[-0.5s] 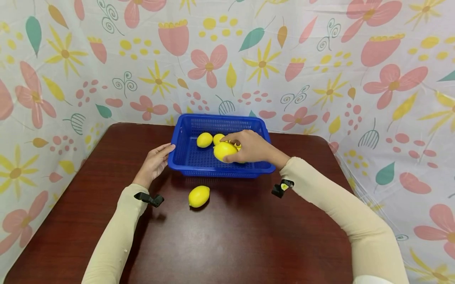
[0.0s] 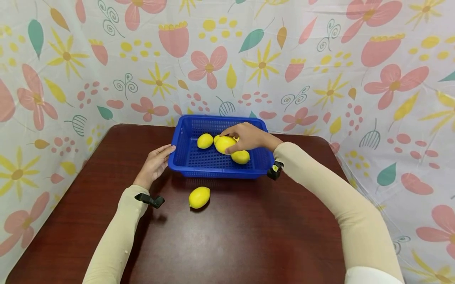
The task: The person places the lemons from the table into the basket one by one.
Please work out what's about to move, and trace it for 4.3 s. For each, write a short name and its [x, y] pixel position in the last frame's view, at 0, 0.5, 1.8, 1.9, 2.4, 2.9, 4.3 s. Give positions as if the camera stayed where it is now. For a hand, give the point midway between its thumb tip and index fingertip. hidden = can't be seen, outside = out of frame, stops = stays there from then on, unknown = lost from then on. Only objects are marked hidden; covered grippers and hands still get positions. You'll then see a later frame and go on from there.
yellow lemon: [225, 145] [224, 147] [224, 155] stops
right hand: [229, 145] [228, 147] [227, 150] [227, 148] [230, 148] [224, 174] [205, 198]

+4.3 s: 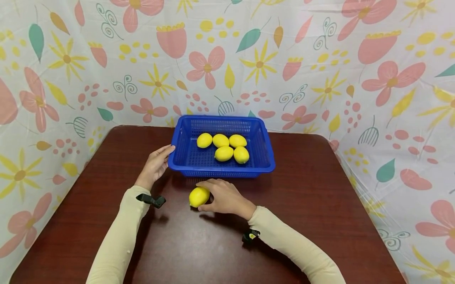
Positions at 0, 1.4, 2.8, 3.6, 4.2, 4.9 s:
yellow lemon: [199, 196] [200, 198] [205, 164] [205, 151] [206, 149] [205, 152]
right hand: [205, 197] [202, 199] [206, 165] [208, 152] stops

